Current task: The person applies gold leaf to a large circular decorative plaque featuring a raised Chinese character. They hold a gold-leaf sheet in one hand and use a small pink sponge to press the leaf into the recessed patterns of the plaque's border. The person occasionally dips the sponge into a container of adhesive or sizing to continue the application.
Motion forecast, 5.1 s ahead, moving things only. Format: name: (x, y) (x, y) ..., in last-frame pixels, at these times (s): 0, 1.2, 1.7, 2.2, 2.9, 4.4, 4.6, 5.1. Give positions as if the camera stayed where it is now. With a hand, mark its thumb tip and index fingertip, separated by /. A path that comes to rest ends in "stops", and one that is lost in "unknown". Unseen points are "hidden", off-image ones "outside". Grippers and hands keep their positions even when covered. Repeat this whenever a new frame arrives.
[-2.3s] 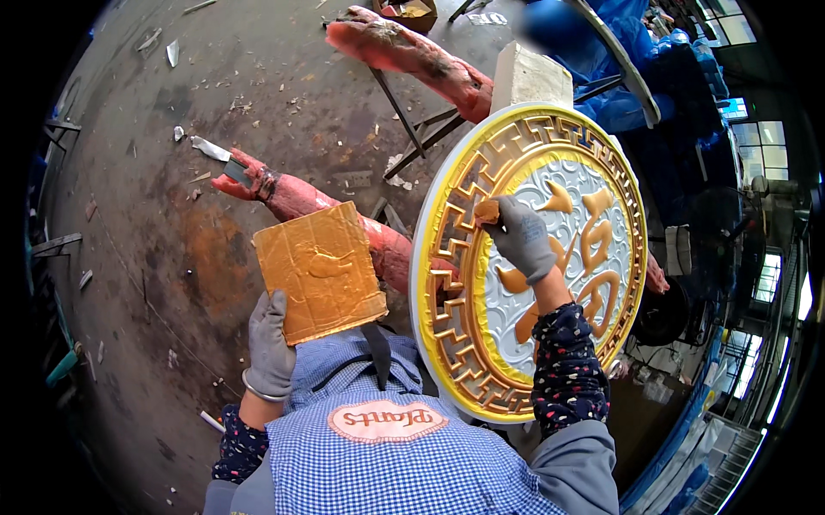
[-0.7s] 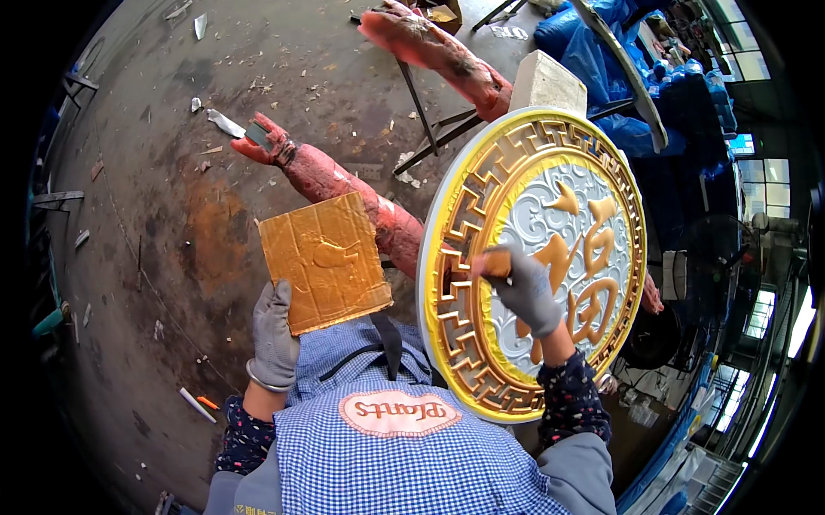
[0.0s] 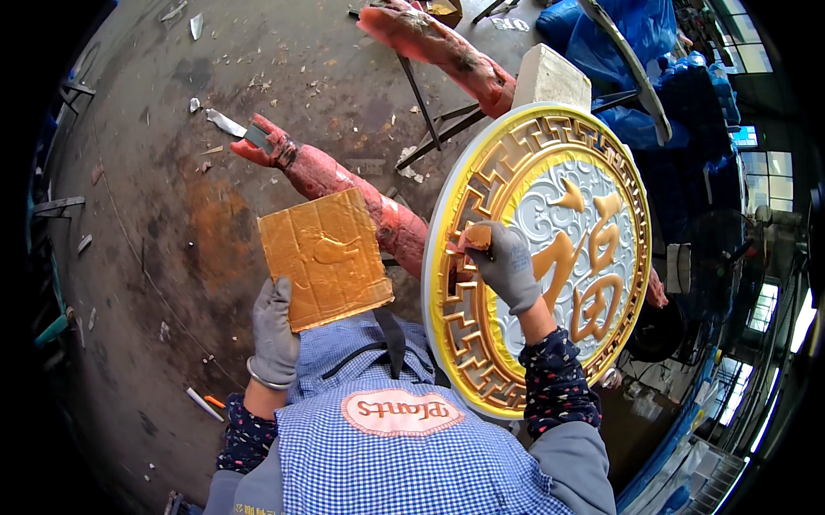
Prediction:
gold-coated cardboard square: (324, 260) (328, 267) (329, 278) (343, 281) (396, 271) (344, 227) (342, 225) (335, 228)
small pink sponge with gold tip: (473, 238) (450, 292) (456, 301) (472, 315) (458, 284) (478, 187) (464, 199) (491, 203)
left hand: (280, 280)/(296, 269) (284, 289)/(299, 278) (285, 300)/(301, 289) (303, 300)/(318, 289) (350, 283)/(364, 269) (297, 237)/(314, 231) (296, 235)/(312, 230) (291, 240)/(306, 237)
right hand: (474, 248)/(479, 228) (456, 301)/(451, 281) (458, 311)/(456, 291) (467, 327)/(473, 307) (443, 294)/(458, 273) (480, 200)/(492, 190) (471, 207)/(485, 195) (480, 213)/(495, 197)

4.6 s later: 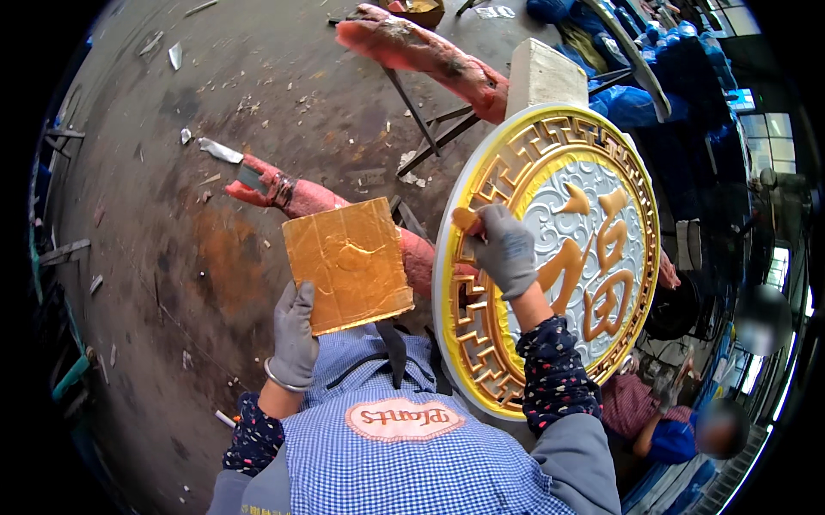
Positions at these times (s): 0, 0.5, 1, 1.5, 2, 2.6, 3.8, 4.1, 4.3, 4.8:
gold-coated cardboard square: (348, 265) (341, 269) (339, 264) (338, 276) (348, 280) (352, 301) (361, 333) (358, 337) (360, 341) (358, 354)
small pink sponge with gold tip: (467, 221) (493, 224) (474, 231) (502, 231) (487, 259) (464, 266) (486, 309) (500, 337) (488, 310) (492, 336)
left hand: (304, 283)/(319, 273) (300, 288)/(314, 280) (295, 285)/(312, 275) (298, 297)/(312, 285) (307, 304)/(320, 290) (314, 326)/(325, 309) (331, 363)/(337, 344) (325, 366)/(335, 349) (329, 371)/(336, 351) (327, 384)/(336, 365)
right hand: (474, 229)/(487, 215) (484, 235)/(497, 217) (476, 239)/(486, 222) (505, 236)/(507, 223) (486, 270)/(491, 253) (477, 278)/(484, 265) (496, 315)/(494, 303) (502, 337)/(500, 325) (494, 321)/(496, 308) (494, 343)/(497, 329)

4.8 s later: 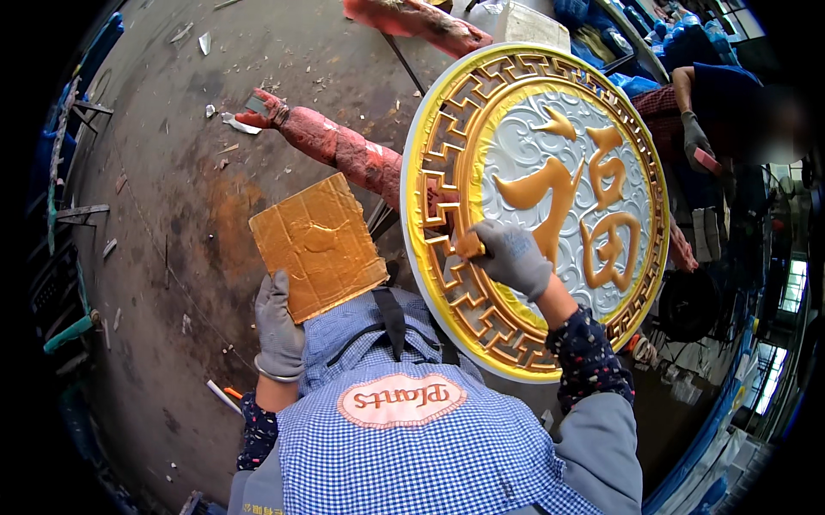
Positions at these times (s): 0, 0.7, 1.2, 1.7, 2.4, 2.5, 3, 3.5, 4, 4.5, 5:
gold-coated cardboard square: (318, 247) (354, 333) (363, 367) (376, 371) (381, 392) (380, 392) (380, 401) stops
small pink sponge with gold tip: (468, 246) (393, 333) (395, 386) (490, 263) (460, 247) (448, 255) (458, 262) (431, 235) (459, 277) (476, 293) (488, 332)
left hand: (278, 271)/(295, 259) (323, 362)/(333, 343) (340, 395)/(351, 379) (358, 410)/(364, 392) (372, 429)/(373, 407) (373, 430)/(373, 408) (376, 438)/(371, 414) (369, 442)/(373, 419) (374, 445)/(373, 421) stops
right hand: (471, 255)/(474, 237) (384, 348)/(384, 323) (411, 396)/(396, 382) (485, 274)/(484, 257) (463, 262)/(458, 245) (459, 265)/(454, 248) (462, 270)/(450, 256) (434, 246)/(422, 227) (457, 291)/(454, 276) (474, 309)/(466, 291) (494, 332)/(482, 321)

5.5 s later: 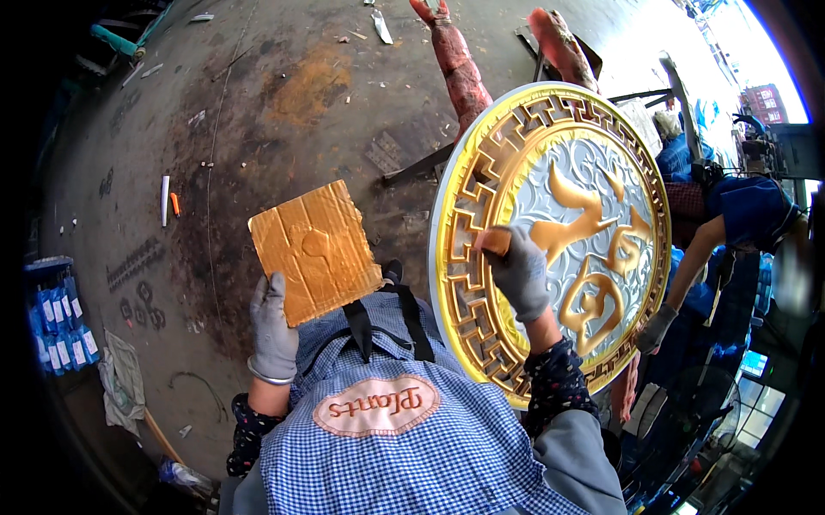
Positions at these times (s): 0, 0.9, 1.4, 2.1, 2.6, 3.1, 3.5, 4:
gold-coated cardboard square: (314, 252) (318, 251) (329, 248) (326, 251) (325, 249) (330, 246) (329, 242) (325, 239)
small pink sponge with gold tip: (492, 241) (478, 262) (475, 286) (460, 313) (526, 288) (479, 299) (475, 289) (471, 298)
left hand: (276, 275)/(292, 265) (272, 273)/(293, 261) (286, 269)/(303, 261) (285, 273)/(298, 260) (280, 269)/(296, 258) (284, 263)/(299, 253) (282, 260)/(297, 250) (279, 256)/(294, 246)
right hand: (482, 252)/(488, 231) (478, 273)/(481, 250) (479, 296)/(485, 280) (467, 323)/(471, 307) (507, 298)/(519, 279) (478, 310)/(490, 295) (475, 304)/(488, 301) (473, 312)/(482, 302)

